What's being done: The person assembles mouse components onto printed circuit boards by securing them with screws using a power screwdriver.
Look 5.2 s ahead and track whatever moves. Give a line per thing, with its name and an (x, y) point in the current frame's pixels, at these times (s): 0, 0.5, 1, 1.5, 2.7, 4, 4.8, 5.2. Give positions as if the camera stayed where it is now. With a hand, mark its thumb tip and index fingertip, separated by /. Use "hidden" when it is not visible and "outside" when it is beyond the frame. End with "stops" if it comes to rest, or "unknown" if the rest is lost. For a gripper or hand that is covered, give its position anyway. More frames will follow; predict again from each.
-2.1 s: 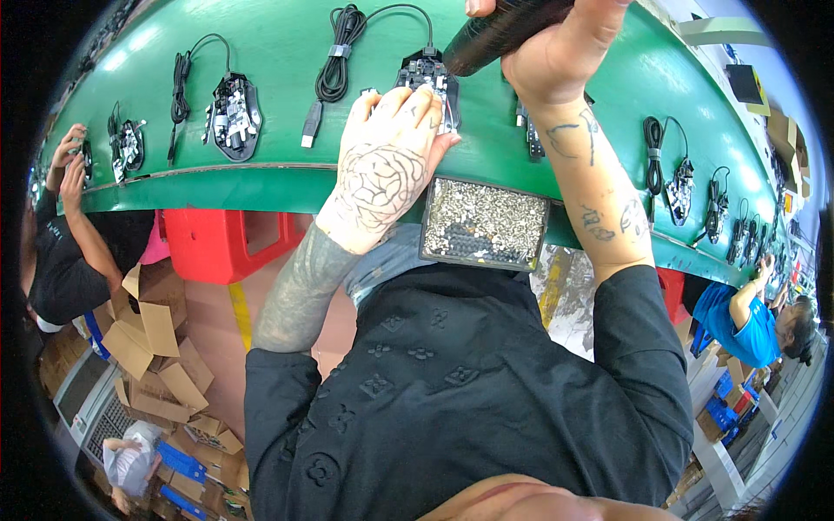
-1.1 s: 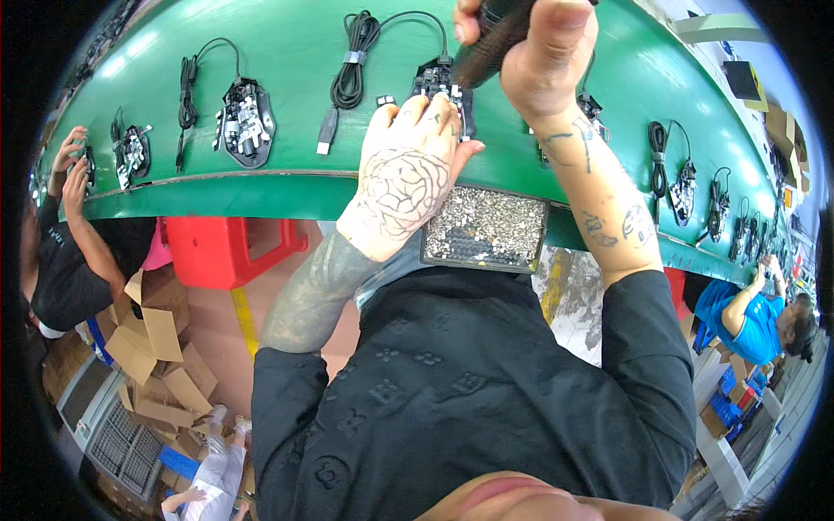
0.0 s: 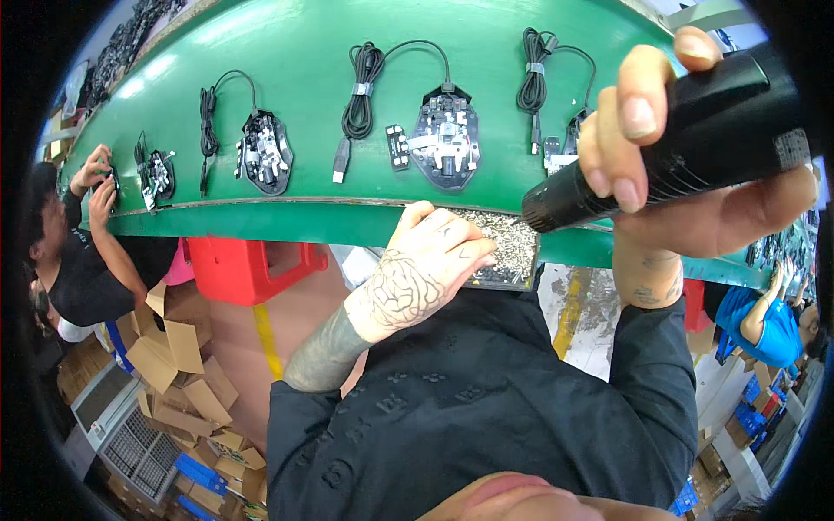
black power screwdriver: (678, 141) (643, 153) (648, 153) (634, 139) (532, 21) (464, 1) stops
open wired mouse assembly: (446, 137) (446, 137) (446, 137) (446, 137) (471, 139) (420, 109) (432, 106) (440, 106)
left hand: (484, 262)/(489, 247) (481, 253)/(468, 235) (478, 251)/(470, 231) (480, 253)/(464, 227) (477, 188)/(478, 147) (432, 152)/(416, 123) (445, 151)/(427, 125) (453, 153)/(434, 124)
right hand: (804, 246)/(693, 31) (774, 133)/(673, 4) (793, 165)/(702, 17) (806, 227)/(734, 48) (569, 29)/outside (465, 103)/(448, 84) (439, 90)/(430, 86) (451, 78)/(458, 70)

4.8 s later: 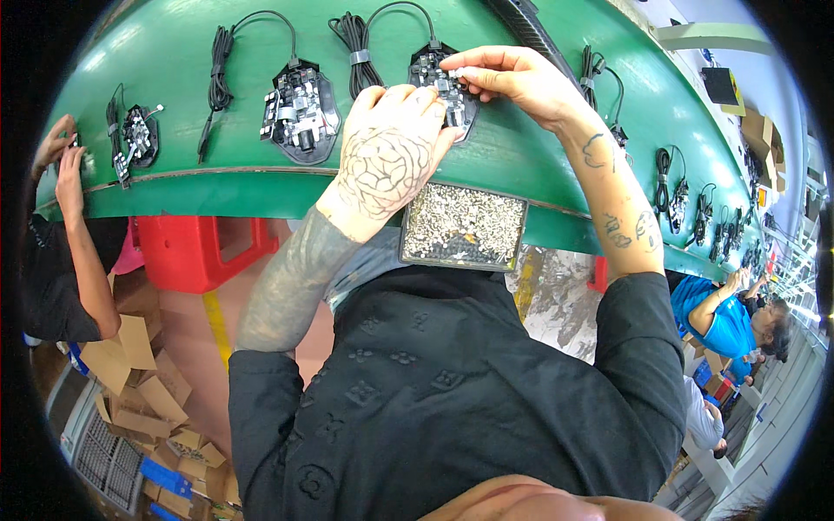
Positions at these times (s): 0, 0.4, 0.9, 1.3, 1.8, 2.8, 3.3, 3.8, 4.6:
black power screwdriver: (524, 26) (524, 26) (524, 26) (524, 26) (524, 26) (551, 26) (659, 38) (641, 86) (649, 113)
open wired mouse assembly: (443, 89) (447, 90) (452, 90) (457, 94) (468, 93) (494, 115) stops
open wired mouse assembly: (305, 112) (305, 112) (305, 112) (305, 112) (305, 112) (325, 103) (359, 117) stops
left hand: (454, 133)/(439, 105) (462, 135)/(447, 106) (468, 137)/(453, 107) (475, 142)/(461, 109) (481, 143)/(468, 108) (352, 136)/(331, 111) (437, 175)/(404, 143) (470, 207)/(456, 195) (469, 181)/(471, 164)
right hand: (457, 75)/(443, 70) (463, 65)/(467, 59) (468, 66)/(486, 53) (473, 69)/(485, 64) (481, 68)/(498, 62) (517, 6)/outside (712, 31)/outside (721, 90)/outside (747, 155)/(683, 34)

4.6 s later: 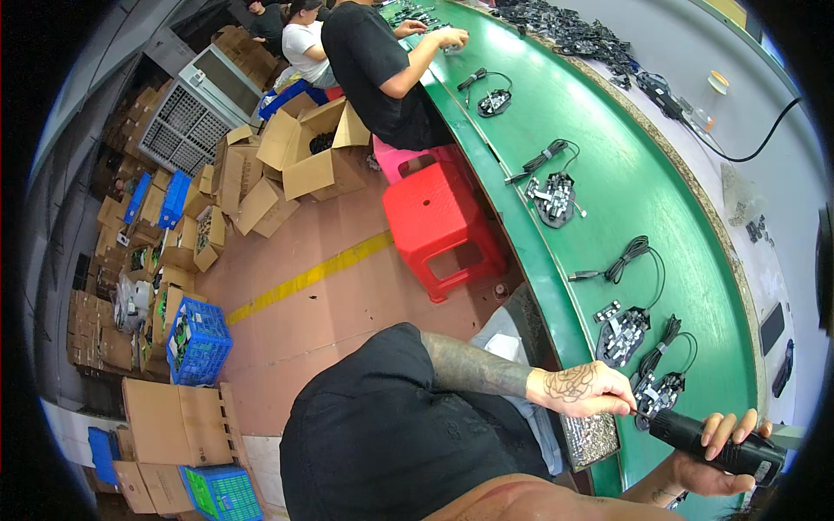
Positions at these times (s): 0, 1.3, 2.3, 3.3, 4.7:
black power screwdriver: (717, 444) (722, 393) (710, 361) (723, 435) (703, 431)
open wired mouse assembly: (623, 336) (631, 355) stops
left hand: (622, 414)/(629, 408) (613, 387)/(626, 360) (608, 384)/(625, 362) (592, 426)/(594, 414) (607, 404)/(626, 400)
right hand: (741, 485)/(763, 418) (737, 393)/(761, 371) (683, 338)/(704, 321) (734, 444)/(759, 407) (727, 468)/(758, 407)

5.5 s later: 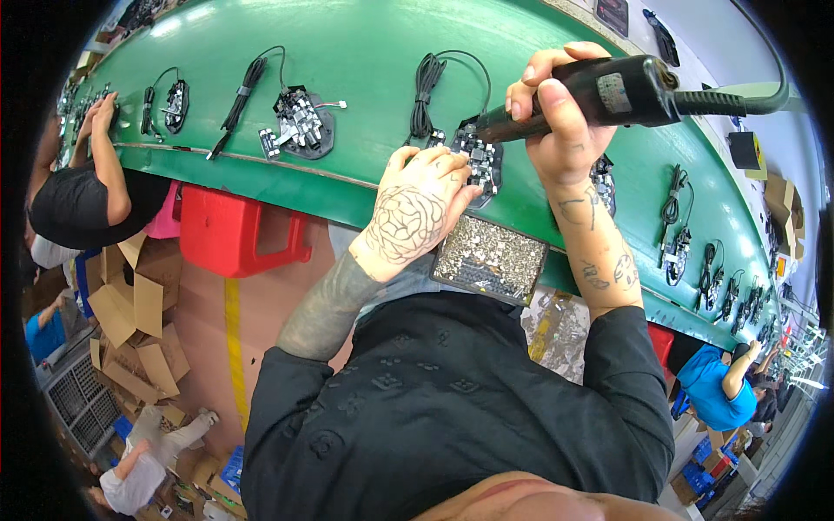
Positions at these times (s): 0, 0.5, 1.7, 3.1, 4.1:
black power screwdriver: (580, 100) (555, 76) (596, 80) stops
right hand: (547, 89)/(569, 37) (474, 86)/(506, 38) (489, 162)/(508, 132) (506, 141)/(500, 146) (508, 141)/(519, 150)

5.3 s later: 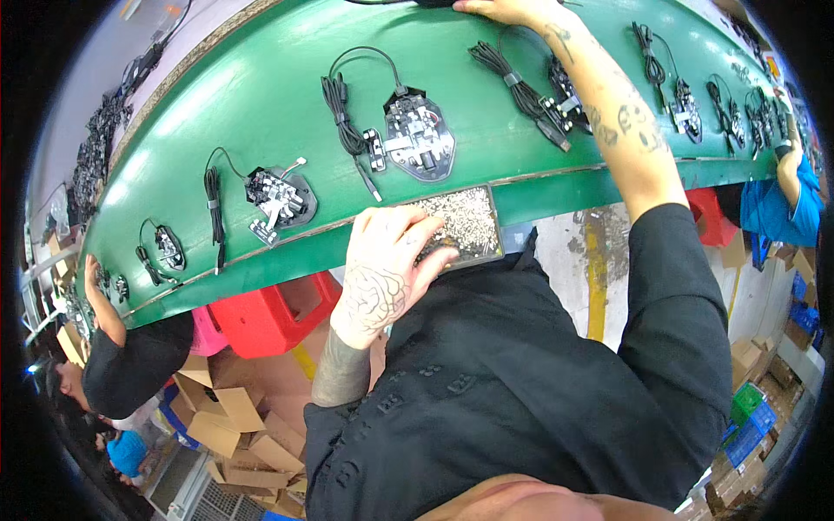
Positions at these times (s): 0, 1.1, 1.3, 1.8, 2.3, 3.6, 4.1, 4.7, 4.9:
black power screwdriver: (476, 3) (388, 49) (368, 52) (315, 74) (341, 25) (268, 67) (299, 67) (293, 40) (332, 58)
open wired mouse assembly: (280, 197) (280, 197) (280, 197) (280, 197) (301, 174) (326, 160) (316, 176) stops
left hand: (445, 242)/(437, 212) (390, 217)/(369, 211) (384, 217)/(367, 211) (370, 220)/(355, 213) (339, 197)/(315, 183) (367, 177)/(350, 174) (337, 195)/(329, 187) (412, 236)/(403, 231) (415, 223)/(403, 218)
right hand: (459, 4)/outside outside outside outside/(263, 20) outside (245, 96)/(258, 83) (281, 104)/(274, 49) (300, 43)/(268, 24) (345, 25)/(308, 27)

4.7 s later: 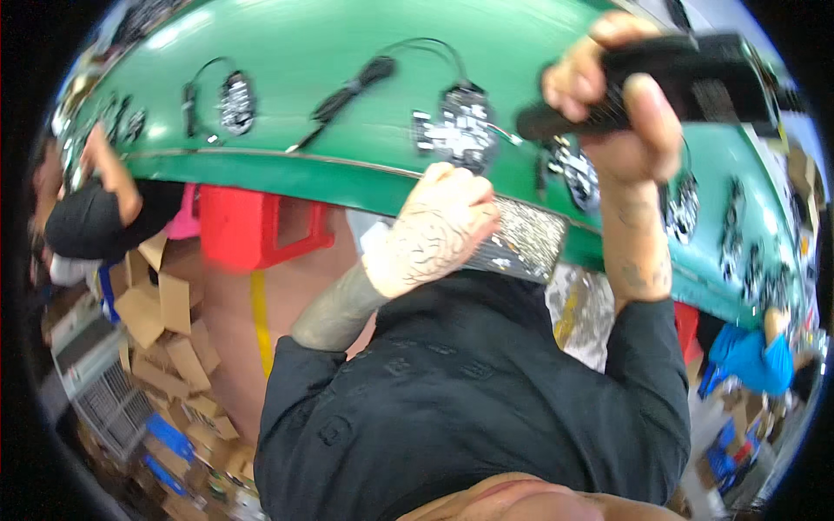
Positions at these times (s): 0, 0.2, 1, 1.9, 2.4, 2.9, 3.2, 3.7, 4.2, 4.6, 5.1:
black power screwdriver: (645, 89) (617, 98) (653, 124) (659, 131) (659, 137) (611, 95) (605, 66) (562, 48) (565, 43) (647, 42) (509, 23)
open wired mouse assembly: (465, 128) (465, 128) (465, 128) (465, 128) (465, 128) (465, 128) (482, 136) (493, 139) (500, 143) (500, 140) (456, 123)
left hand: (494, 231)/(491, 223) (505, 222)/(498, 213) (494, 153)/(497, 163) (493, 163)/(500, 162) (493, 169)/(496, 170) (454, 167)/(458, 164) (486, 182)/(484, 153) (497, 191)/(494, 155) (502, 185)/(500, 158) (497, 173)/(495, 158) (446, 153)/(447, 142)
right hand: (641, 90)/(593, 27) (648, 97)/(591, 46) (726, 137)/(681, 71) (738, 151)/(689, 78) (735, 148)/(685, 77) (745, 124)/(642, 15) (656, 74)/(586, 11) (533, 47)/(515, 21) (512, 52)/(507, 29) (624, 10)/outside (505, 68)/(522, 44)

